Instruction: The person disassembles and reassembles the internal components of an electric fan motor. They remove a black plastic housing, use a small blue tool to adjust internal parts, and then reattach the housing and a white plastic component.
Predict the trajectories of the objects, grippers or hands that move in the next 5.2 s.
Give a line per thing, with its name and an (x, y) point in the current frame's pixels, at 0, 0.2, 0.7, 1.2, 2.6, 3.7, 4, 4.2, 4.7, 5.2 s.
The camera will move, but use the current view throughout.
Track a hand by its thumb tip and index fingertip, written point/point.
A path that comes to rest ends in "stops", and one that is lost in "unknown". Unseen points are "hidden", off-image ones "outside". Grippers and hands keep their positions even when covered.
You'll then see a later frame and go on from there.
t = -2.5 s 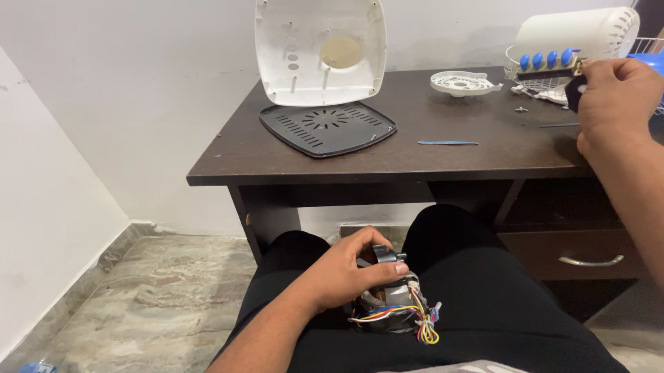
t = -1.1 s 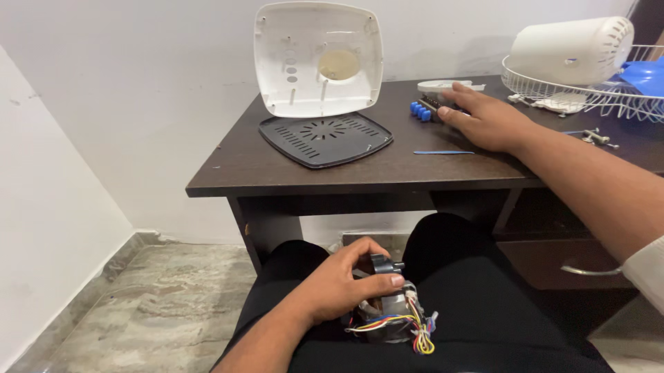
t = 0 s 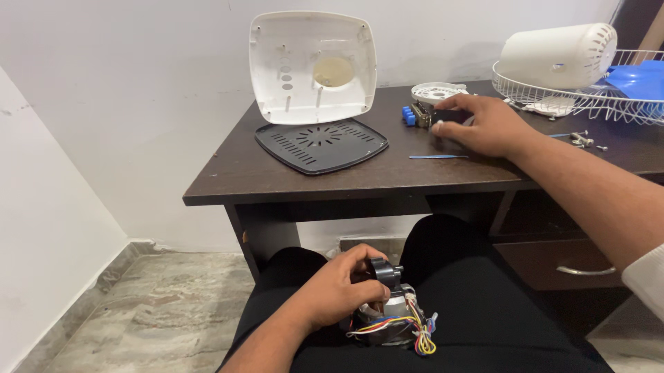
black gearbox cover with white knob: (449, 118) (448, 119) (457, 118) (470, 102) (467, 107) (464, 109) (462, 113) (458, 120) (446, 127) (446, 127)
left hand: (383, 295)/(386, 272) (384, 295)/(386, 270) (383, 296)/(385, 272) (383, 295)/(386, 273) (387, 294)/(385, 271) (387, 291)/(383, 271) (387, 291)/(383, 270) (387, 295)/(382, 272) (396, 315)/(381, 268) (399, 323)/(371, 241)
right hand: (440, 132)/(441, 110) (434, 134)/(446, 115) (433, 130)/(454, 101) (447, 106)/(476, 90) (438, 119)/(459, 105) (436, 128)/(457, 97) (435, 134)/(455, 98) (435, 139)/(455, 98) (440, 134)/(475, 83) (403, 261)/(408, 226)

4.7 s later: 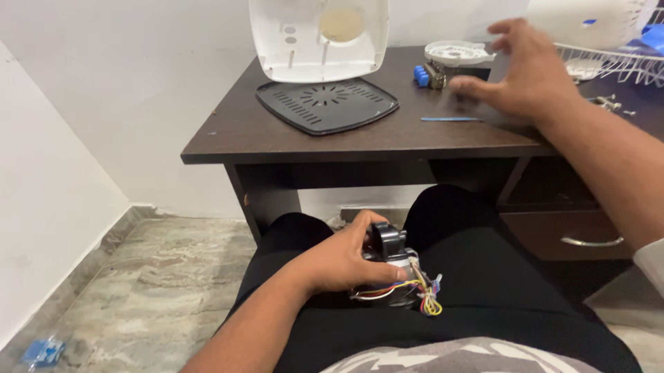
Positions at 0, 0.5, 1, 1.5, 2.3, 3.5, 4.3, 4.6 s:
fan motor with colored wires: (390, 271) (396, 265) (405, 260) (416, 241) (425, 253) (403, 259) (399, 253) (405, 258)
black gearbox cover with white knob: (469, 77) (469, 77) (469, 77) (469, 77) (469, 77) (469, 77) (534, 77) (487, 199)
left hand: (404, 277)/(388, 232) (406, 284)/(379, 204) (416, 298)/(380, 183) (434, 288)/(402, 165) (422, 195)/(400, 241) (395, 230)/(400, 252) (392, 227)/(405, 233) (405, 242)/(407, 238)
right hand: (457, 91)/(500, 31) (414, 223)/(420, 187) (395, 289)/(392, 210) (418, 257)/(416, 235) (461, 226)/(418, 240) (496, 77)/(493, 41) (552, 46)/(558, 32) (568, 148)/(493, 175)

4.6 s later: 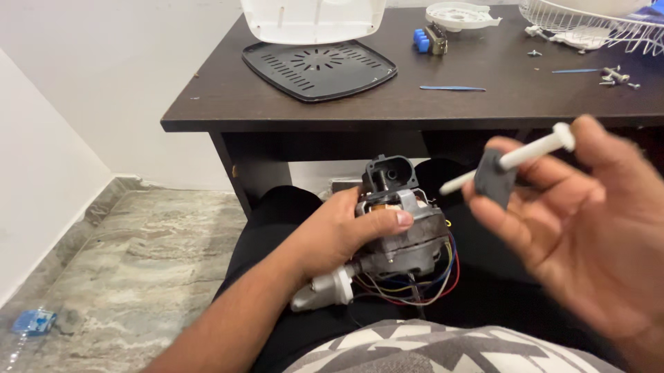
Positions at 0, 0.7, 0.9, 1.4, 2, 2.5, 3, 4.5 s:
fan motor with colored wires: (404, 237) (389, 247) (384, 249) (385, 251) (398, 250) stops
black gearbox cover with white knob: (496, 176) (431, 198) (412, 205) (415, 229) (396, 194) (401, 196) (401, 198) (396, 207)
left hand: (405, 220)/(406, 217) (398, 230)/(393, 227) (393, 226)/(388, 225) (383, 227)/(381, 222) (400, 246)/(399, 217) (405, 251)/(403, 215) (404, 251)/(401, 213) (405, 248)/(401, 219)
right hand: (588, 122)/(500, 152) (503, 166)/(442, 182) (479, 172)/(436, 191) (449, 271)/(439, 209) (449, 201)/(427, 183) (451, 192)/(421, 171) (448, 192)/(426, 183) (424, 227)/(413, 180)

